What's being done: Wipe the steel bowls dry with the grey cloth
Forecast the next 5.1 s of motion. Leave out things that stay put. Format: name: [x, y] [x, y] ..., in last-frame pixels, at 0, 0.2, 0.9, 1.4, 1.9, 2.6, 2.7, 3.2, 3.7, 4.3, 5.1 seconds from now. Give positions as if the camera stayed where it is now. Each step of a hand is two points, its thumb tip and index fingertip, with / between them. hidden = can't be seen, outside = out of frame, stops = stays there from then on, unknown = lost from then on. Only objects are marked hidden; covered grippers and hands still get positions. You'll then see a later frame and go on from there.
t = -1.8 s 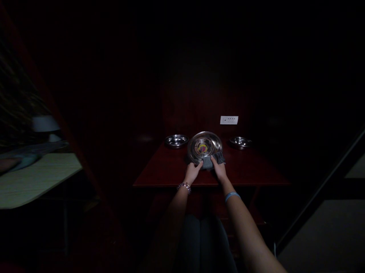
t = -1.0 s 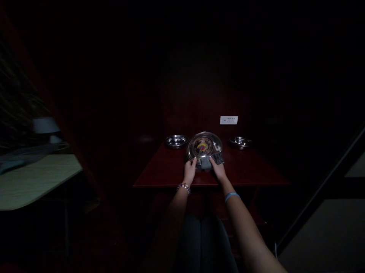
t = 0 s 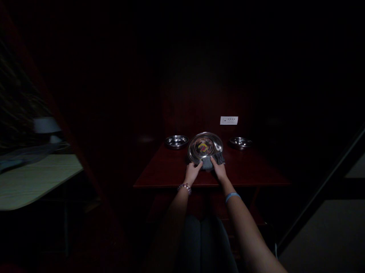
left hand: [203, 163]/[203, 163] [202, 162]/[202, 163] [197, 158]/[200, 161] [197, 158]/[199, 161] [202, 162]/[201, 164] [202, 162]/[201, 164] [202, 162]/[201, 164] [195, 158]/[198, 159] [198, 159]/[198, 160] [203, 162]/[202, 164] [197, 158]/[199, 161]

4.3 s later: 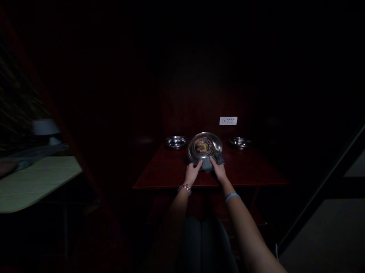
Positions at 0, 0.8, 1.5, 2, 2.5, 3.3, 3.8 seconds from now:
left hand: [203, 162]/[202, 165] [197, 159]/[199, 161] [201, 162]/[200, 160] [198, 160]/[199, 161] [199, 160]/[199, 160] [195, 158]/[196, 157] unknown

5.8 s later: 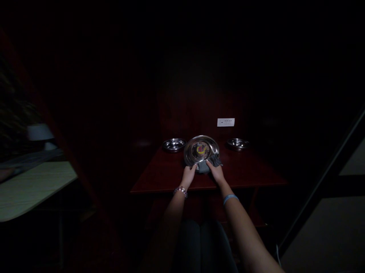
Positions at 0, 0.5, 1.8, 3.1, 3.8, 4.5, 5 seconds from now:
left hand: [198, 164]/[199, 162] [198, 164]/[198, 162] [199, 164]/[197, 161] [198, 163]/[196, 159] [200, 164]/[198, 160] [201, 165]/[202, 173] [198, 162]/[197, 168]

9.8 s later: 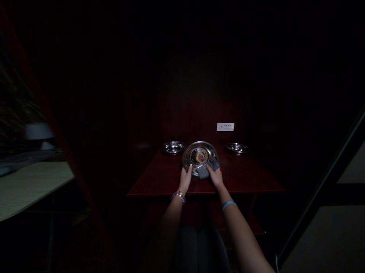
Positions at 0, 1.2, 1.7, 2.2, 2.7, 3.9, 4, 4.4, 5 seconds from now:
left hand: [191, 165]/[191, 161] [194, 166]/[191, 162] [194, 166]/[191, 162] [196, 168]/[191, 162] stops

